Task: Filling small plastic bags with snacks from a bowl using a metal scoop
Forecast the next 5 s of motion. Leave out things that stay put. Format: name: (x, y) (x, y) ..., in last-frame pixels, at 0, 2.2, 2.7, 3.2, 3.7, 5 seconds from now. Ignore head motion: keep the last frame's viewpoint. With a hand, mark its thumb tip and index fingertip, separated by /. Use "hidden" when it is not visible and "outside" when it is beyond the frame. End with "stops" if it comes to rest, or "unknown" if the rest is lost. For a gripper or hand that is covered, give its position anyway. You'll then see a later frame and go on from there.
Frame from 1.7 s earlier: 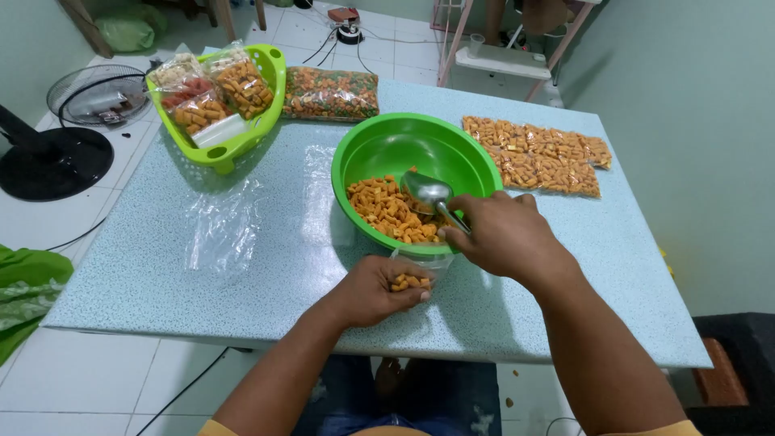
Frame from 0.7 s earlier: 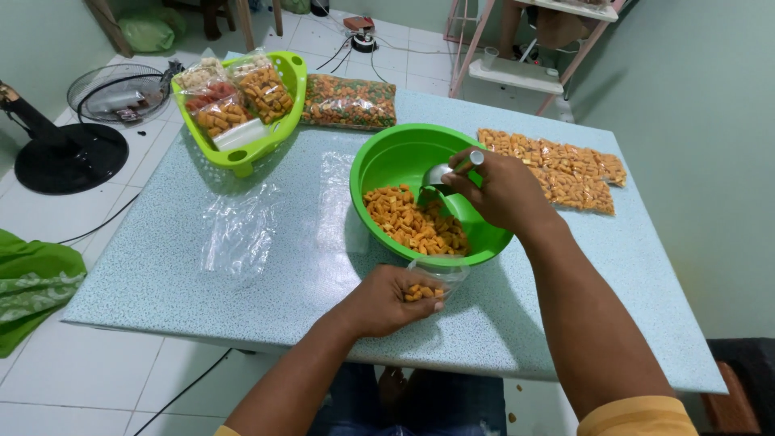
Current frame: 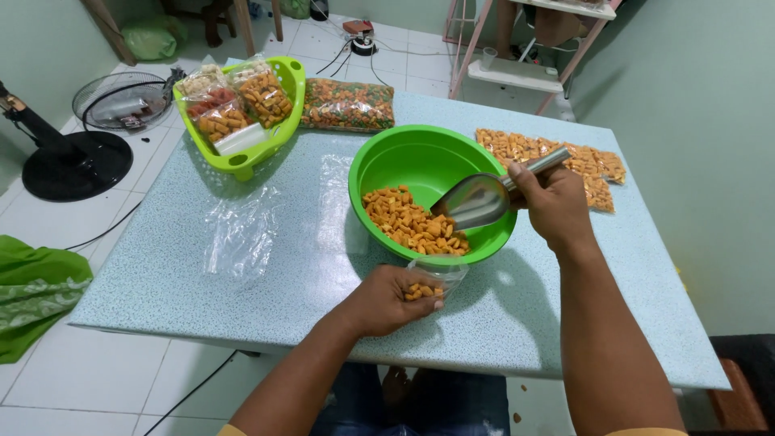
metal scoop: (480, 200) (454, 205) (454, 205) (454, 205) (460, 184) (437, 181)
green plastic bowl of snacks: (431, 194) (431, 194) (431, 194) (448, 207) stops
left hand: (438, 304)/(448, 287) (439, 305)/(445, 290) (442, 301)/(447, 294) (446, 298)/(444, 304) (446, 300)/(444, 304) (445, 299)/(432, 314)

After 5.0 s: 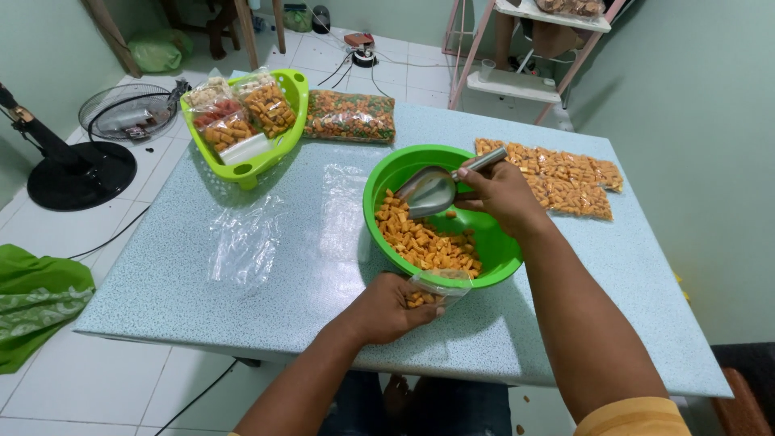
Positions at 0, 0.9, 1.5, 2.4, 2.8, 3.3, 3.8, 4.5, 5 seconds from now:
metal scoop: (436, 189) (482, 192) (511, 209) (506, 207) (460, 205) (494, 229) (495, 222) (516, 225) (512, 203)
left hand: (444, 304)/(431, 320) (440, 302)/(437, 309) (438, 309)/(439, 308) (439, 312)/(435, 312) (437, 309)/(443, 301) (439, 309)/(444, 301) (440, 307)/(434, 314) stops
right hand: (460, 172)/(462, 170) (522, 175)/(516, 178) (563, 183)/(552, 177) (559, 189)/(546, 174) (479, 211)/(479, 192) (541, 210)/(534, 205) (540, 201)/(534, 205) (568, 205)/(555, 207) (559, 198)/(553, 185)

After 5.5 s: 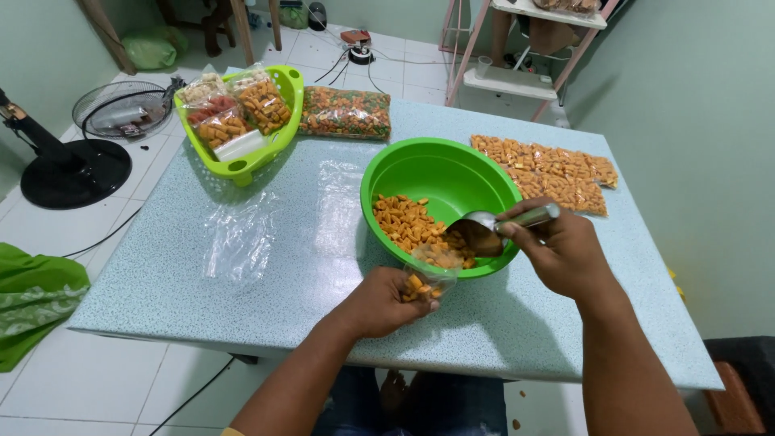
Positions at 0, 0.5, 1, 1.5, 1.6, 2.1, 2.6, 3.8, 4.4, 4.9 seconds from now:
metal scoop: (482, 233) (493, 229) (498, 228) (503, 229) (505, 229) (522, 223) (510, 208) (494, 227) (512, 229) (510, 230)
right hand: (511, 227)/(508, 214) (547, 219)/(541, 215) (556, 220)/(551, 217) (564, 221)/(557, 218) (566, 221)/(558, 219) (589, 210)/(581, 204) (575, 186)/(574, 170) (524, 207)/(515, 206) (562, 213)/(544, 218) (562, 218)/(545, 222)

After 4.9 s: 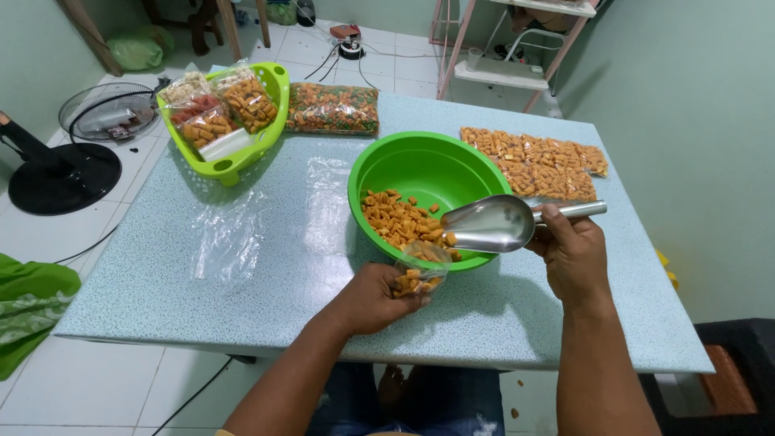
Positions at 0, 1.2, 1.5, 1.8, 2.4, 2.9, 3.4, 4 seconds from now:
metal scoop: (499, 223) (472, 224) (484, 226) (492, 226) (491, 226) (478, 227) (477, 211) (484, 201)
left hand: (427, 298)/(412, 310) (426, 300)/(414, 311) (429, 301)/(415, 312) (429, 301)/(416, 312) (428, 299)/(414, 311) (427, 300)/(415, 311) (428, 299)/(428, 286) (424, 299)/(429, 285)
right hand: (549, 210)/(533, 214) (492, 213)/(486, 206) (523, 209)/(515, 205) (540, 208)/(530, 209) (539, 210)/(532, 212) (521, 203)/(516, 205) (521, 189)/(512, 197) (530, 182)/(523, 188)

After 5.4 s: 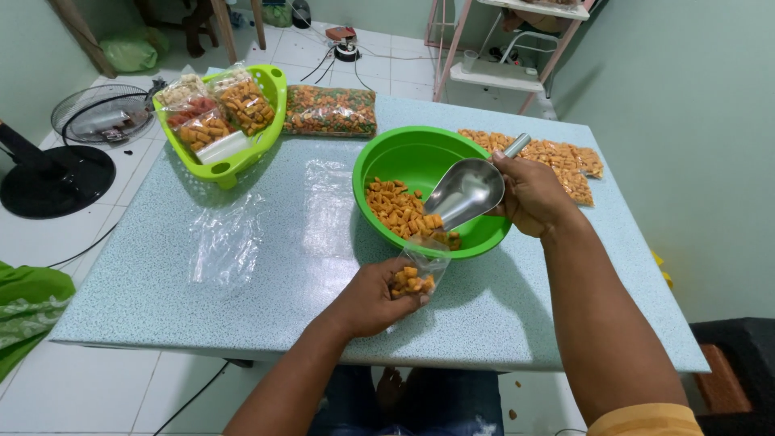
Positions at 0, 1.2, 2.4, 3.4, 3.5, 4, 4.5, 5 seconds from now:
metal scoop: (470, 191) (473, 205) (463, 203) (459, 203) (461, 202) (490, 192) (438, 177) (435, 193)
right hand: (501, 156)/(489, 167) (495, 179)/(497, 178) (491, 166)/(489, 168) (484, 169)/(478, 173) (486, 168)/(478, 174) (527, 152)/(518, 150) (455, 159)/(463, 148) (450, 178)/(453, 165)

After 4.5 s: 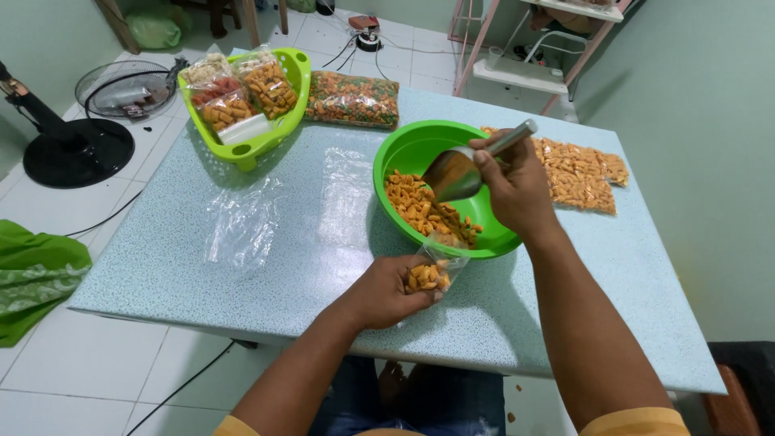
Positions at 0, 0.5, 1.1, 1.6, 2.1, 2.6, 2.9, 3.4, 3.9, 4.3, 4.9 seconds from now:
metal scoop: (460, 172) (458, 189) (476, 186) (497, 181) (505, 183) (477, 195) (488, 193) (489, 189) (504, 201) (474, 187) (485, 196)
right hand: (480, 155)/(489, 144) (475, 174)/(479, 161) (512, 156)/(509, 159) (538, 154)/(530, 158) (548, 148)/(543, 136) (497, 168)/(507, 159) (529, 162)/(528, 160) (528, 161)/(523, 165) (553, 153)/(547, 143) (486, 164)/(501, 156) (524, 166)/(526, 163)

